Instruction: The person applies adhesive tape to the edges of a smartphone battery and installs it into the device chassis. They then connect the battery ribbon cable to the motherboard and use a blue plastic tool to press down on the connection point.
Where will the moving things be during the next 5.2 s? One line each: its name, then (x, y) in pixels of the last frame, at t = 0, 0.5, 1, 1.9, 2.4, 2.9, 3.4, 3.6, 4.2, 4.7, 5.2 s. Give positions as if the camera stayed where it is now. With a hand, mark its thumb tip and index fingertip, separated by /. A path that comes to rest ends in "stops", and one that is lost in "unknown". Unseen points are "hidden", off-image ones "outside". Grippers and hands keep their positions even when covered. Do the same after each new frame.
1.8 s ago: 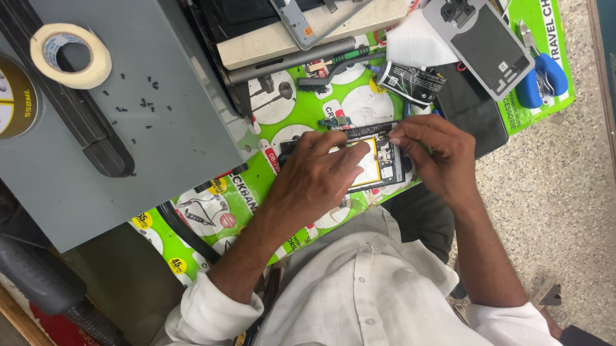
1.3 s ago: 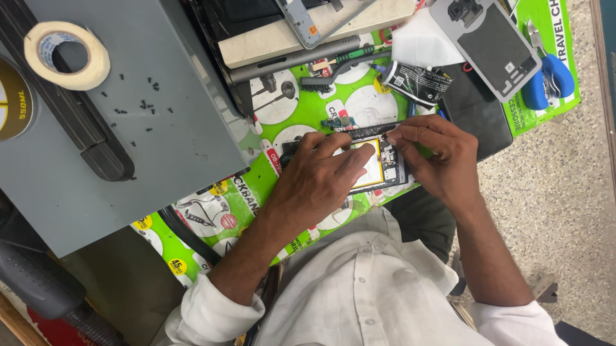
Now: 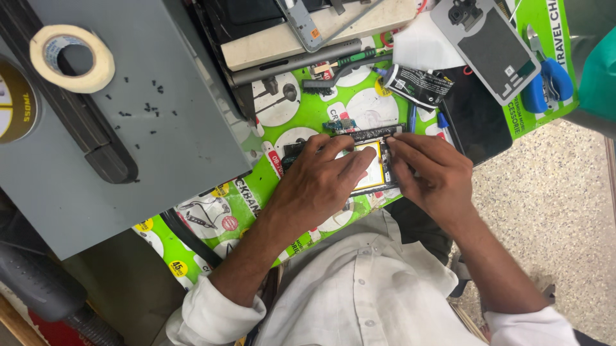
blue plastic pry tool: (412, 117) (412, 117) (412, 117) (412, 117) (412, 117) (412, 117) (435, 144) (449, 144) (470, 160) (441, 160) (433, 155)
black glue tube: (417, 86) (417, 86) (417, 86) (417, 86) (417, 86) (417, 86) (415, 111) (435, 109) stops
open smartphone with white battery: (349, 167) (351, 166) (350, 166) (353, 169) (342, 175) stops
left hand: (355, 173)/(371, 151) (357, 173)/(372, 149) (356, 173)/(372, 149) (368, 188)/(381, 147) (369, 207)/(389, 134) (361, 208)/(386, 135) (361, 208)/(385, 133) (361, 207)/(386, 135) (362, 207)/(388, 135) (362, 206)/(381, 134) (362, 205)/(382, 134)
right hand: (396, 159)/(391, 140) (395, 159)/(392, 141) (391, 160)/(390, 138) (406, 151)/(407, 142) (395, 158)/(395, 146) (418, 134)/(428, 129) (439, 156)/(436, 152) (448, 156)/(445, 140) (480, 190)/(478, 175) (409, 154)/(424, 149) (401, 150)/(414, 143)

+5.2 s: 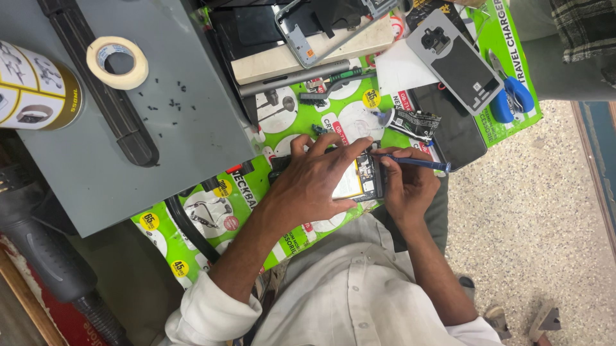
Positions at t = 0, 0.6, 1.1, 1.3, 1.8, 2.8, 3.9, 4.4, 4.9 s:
blue plastic pry tool: (414, 161) (409, 168) (414, 166) (413, 166) (410, 165) (413, 165) (416, 160) (430, 148) (389, 155)
left hand: (353, 207)/(367, 141) (354, 208)/(366, 142) (355, 209)/(367, 142) (355, 209)/(368, 142) (355, 209)/(367, 142) (356, 209)/(367, 141) (357, 207)/(370, 143) (359, 210)/(358, 137) (345, 208)/(354, 137)
right hand: (386, 159)/(397, 152) (384, 161)/(394, 155) (387, 160)/(399, 154) (386, 161)/(396, 154) (384, 159)/(392, 154) (385, 160)/(394, 154) (388, 155)/(398, 151) (412, 152)/(413, 148) (369, 160)/(373, 155)

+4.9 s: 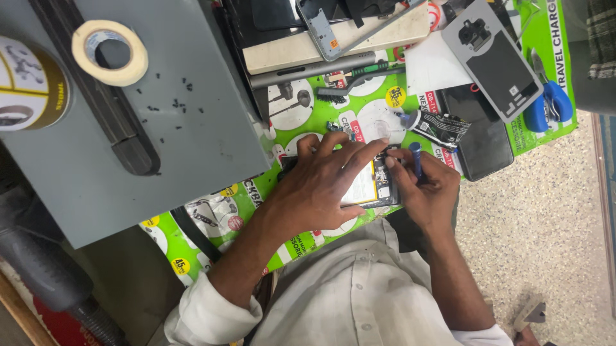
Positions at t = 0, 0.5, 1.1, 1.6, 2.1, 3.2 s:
blue plastic pry tool: (417, 162) (412, 162) (460, 159) (401, 179) (383, 172) (431, 173)
left hand: (360, 214)/(381, 140) (362, 212)/(380, 138) (360, 213)/(382, 141) (360, 215)/(382, 141) (359, 215)/(380, 137) (372, 184)/(347, 157)
right hand: (390, 162)/(394, 156) (386, 161)/(391, 151) (467, 157)/(438, 158) (400, 185)/(392, 161) (392, 177)/(388, 156) (393, 180)/(389, 171)

